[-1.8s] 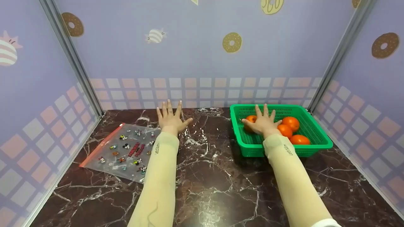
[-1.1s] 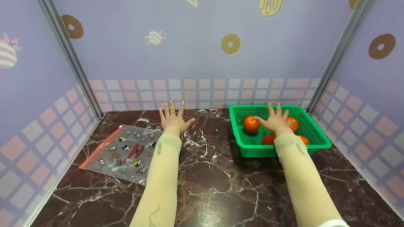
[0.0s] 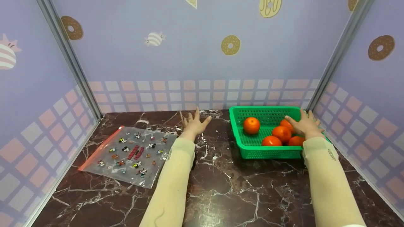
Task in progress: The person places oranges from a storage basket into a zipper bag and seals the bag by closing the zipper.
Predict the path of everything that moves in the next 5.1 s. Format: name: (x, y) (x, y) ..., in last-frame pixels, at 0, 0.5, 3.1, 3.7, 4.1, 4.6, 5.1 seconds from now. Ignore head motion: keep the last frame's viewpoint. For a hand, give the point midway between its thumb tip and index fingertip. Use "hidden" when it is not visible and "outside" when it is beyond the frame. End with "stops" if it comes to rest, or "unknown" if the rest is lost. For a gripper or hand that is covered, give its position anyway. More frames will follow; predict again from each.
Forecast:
green plastic basket: (277, 132) (277, 132) (264, 135) (251, 139) (242, 142) (233, 144) (225, 146)
left hand: (201, 109) (209, 111) (216, 127) (202, 131) (192, 134) (183, 136) (176, 137)
right hand: (291, 110) (304, 114) unknown

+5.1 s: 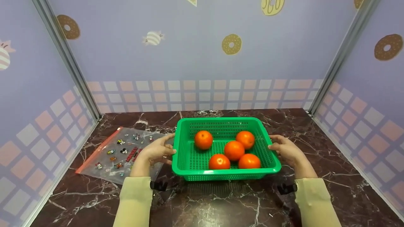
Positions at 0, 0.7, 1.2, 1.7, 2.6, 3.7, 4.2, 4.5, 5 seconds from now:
clear zipper bag with red seal: (126, 156) (126, 156) (126, 156) (125, 157) (128, 162) hidden (128, 162) (127, 162) (124, 167)
left hand: (175, 140) (173, 141) (164, 134) (142, 143) (143, 156) unknown

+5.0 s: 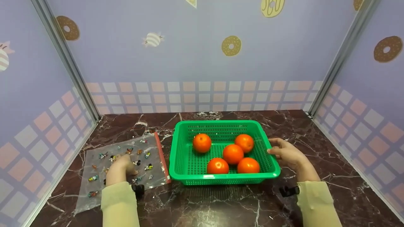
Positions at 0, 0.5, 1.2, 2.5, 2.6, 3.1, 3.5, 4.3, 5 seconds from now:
clear zipper bag with red seal: (123, 169) (122, 170) (122, 170) (125, 161) (125, 160) (129, 158) (131, 156) (138, 156) (141, 155)
left hand: (132, 161) (133, 154) (160, 154) (146, 145) (147, 144) (149, 138) (150, 134) (159, 134) (162, 136)
right hand: (264, 143) (264, 143) (264, 143) (264, 143) (264, 142) (265, 142) (266, 133) (182, 137) (170, 140)

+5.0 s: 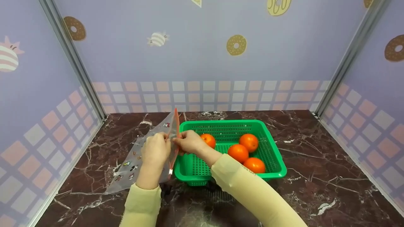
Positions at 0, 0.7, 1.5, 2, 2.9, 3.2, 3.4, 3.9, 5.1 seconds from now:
clear zipper bag with red seal: (145, 154) (152, 144) (163, 143) stops
left hand: (166, 136) (129, 123) (155, 124) (157, 124) stops
right hand: (174, 140) (191, 135) (190, 136) (189, 135) (203, 142) (208, 152) (210, 156) (211, 160) (211, 166)

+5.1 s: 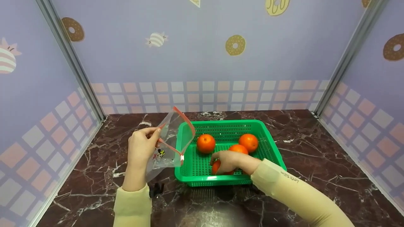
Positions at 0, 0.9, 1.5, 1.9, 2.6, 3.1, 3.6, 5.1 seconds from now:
orange: (222, 168) (220, 162) (218, 157) (216, 152) (211, 144) (208, 136) (199, 129) (181, 132)
right hand: (211, 167) (209, 160) (207, 152) (205, 146) (201, 138) (198, 128) (190, 121) (175, 124)

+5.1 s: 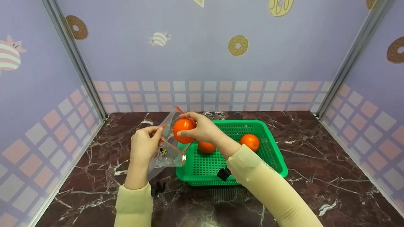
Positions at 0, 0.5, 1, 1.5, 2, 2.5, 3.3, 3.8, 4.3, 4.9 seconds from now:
orange: (185, 131) (152, 159) stops
left hand: (161, 126) (159, 125) (153, 123) (143, 118) (147, 118) (151, 119) stops
right hand: (176, 123) (186, 124) (185, 129) (185, 124) (188, 126) (189, 125) (196, 119) (197, 119) (198, 121) (199, 127)

